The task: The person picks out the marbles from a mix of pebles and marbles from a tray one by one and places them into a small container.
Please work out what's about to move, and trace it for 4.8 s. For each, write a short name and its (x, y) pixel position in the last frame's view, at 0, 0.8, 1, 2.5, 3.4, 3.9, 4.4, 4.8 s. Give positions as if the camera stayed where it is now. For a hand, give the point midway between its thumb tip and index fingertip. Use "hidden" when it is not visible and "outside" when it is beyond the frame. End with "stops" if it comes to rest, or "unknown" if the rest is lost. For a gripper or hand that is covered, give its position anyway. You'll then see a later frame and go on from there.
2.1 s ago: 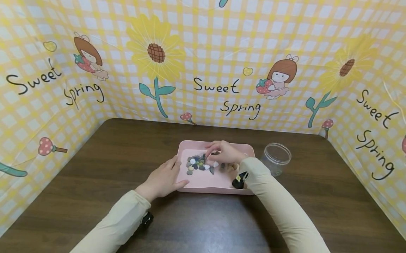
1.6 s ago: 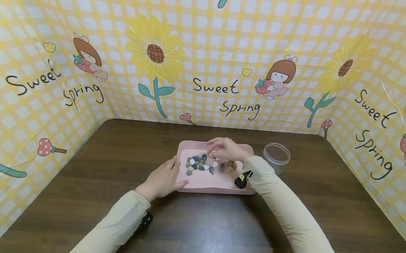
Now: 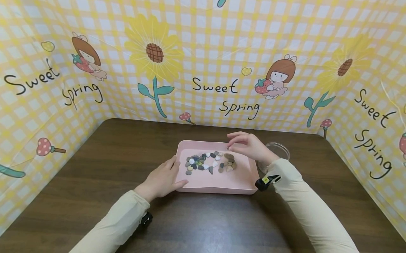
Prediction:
dark glass marble: (229, 148) (248, 146) (252, 146) (270, 146) hidden hidden hidden hidden
right hand: (222, 148) (241, 145) (245, 145) (263, 145) (261, 151) (260, 143) (238, 141) (218, 144)

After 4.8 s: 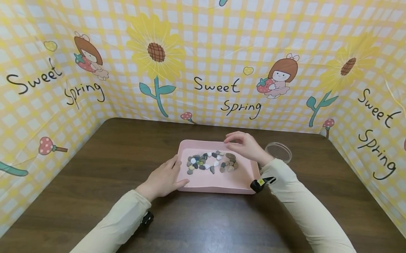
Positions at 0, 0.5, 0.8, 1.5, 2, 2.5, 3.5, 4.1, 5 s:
pale blue glass marble: hidden hidden hidden (205, 157) (205, 156) (209, 151) (224, 147) (239, 145) (262, 146)
right hand: (219, 144) (207, 146) (203, 147) (199, 156) (200, 157) (204, 150) (217, 147) (233, 145) (255, 146)

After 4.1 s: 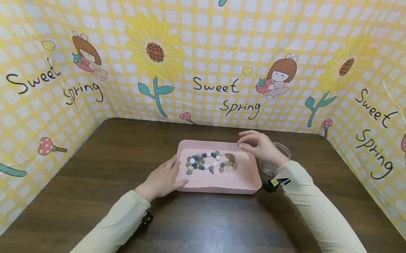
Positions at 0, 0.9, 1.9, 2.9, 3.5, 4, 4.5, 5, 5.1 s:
pale blue glass marble: (239, 145) (261, 146) (280, 148) hidden hidden hidden hidden hidden hidden
right hand: (232, 146) (254, 146) (273, 148) (277, 151) (262, 141) (232, 139) (211, 143) (199, 152) (198, 154)

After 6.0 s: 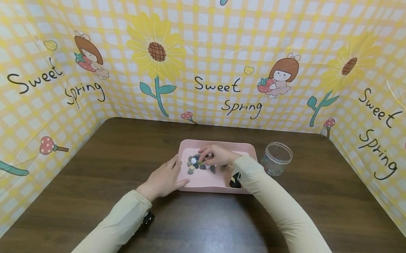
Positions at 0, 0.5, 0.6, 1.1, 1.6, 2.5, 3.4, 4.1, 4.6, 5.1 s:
yellow glass marble: (201, 162) (201, 162) (201, 162) (202, 161) (203, 158) (213, 152) (231, 147) (252, 145) (266, 144) (274, 144)
right hand: (195, 163) (195, 163) (195, 162) (196, 162) (198, 157) (207, 152) (225, 147) (245, 145) (260, 144) (267, 144)

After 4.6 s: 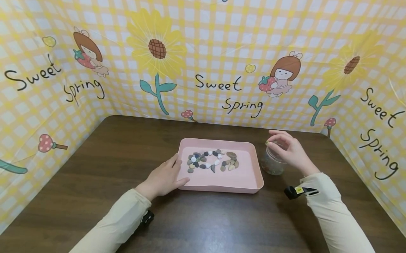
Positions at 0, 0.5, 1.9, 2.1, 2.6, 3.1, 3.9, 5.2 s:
yellow glass marble: (266, 143) (275, 143) hidden hidden hidden hidden hidden hidden
right hand: (261, 144) (267, 143) (266, 143) (261, 139) (237, 140) (216, 142) (198, 148) (194, 160)

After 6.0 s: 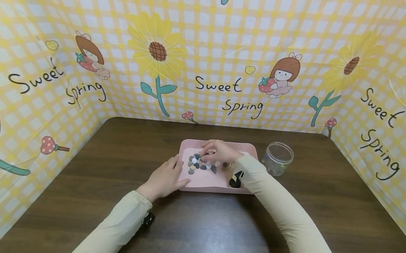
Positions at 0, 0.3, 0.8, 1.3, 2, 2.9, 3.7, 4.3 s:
green glass marble: (201, 158) (205, 155) (214, 152) (219, 150) (230, 149) (244, 148) (262, 147) (271, 147)
right hand: (196, 157) (200, 154) (208, 151) (213, 149) (224, 149) (237, 149) (255, 147) (265, 148)

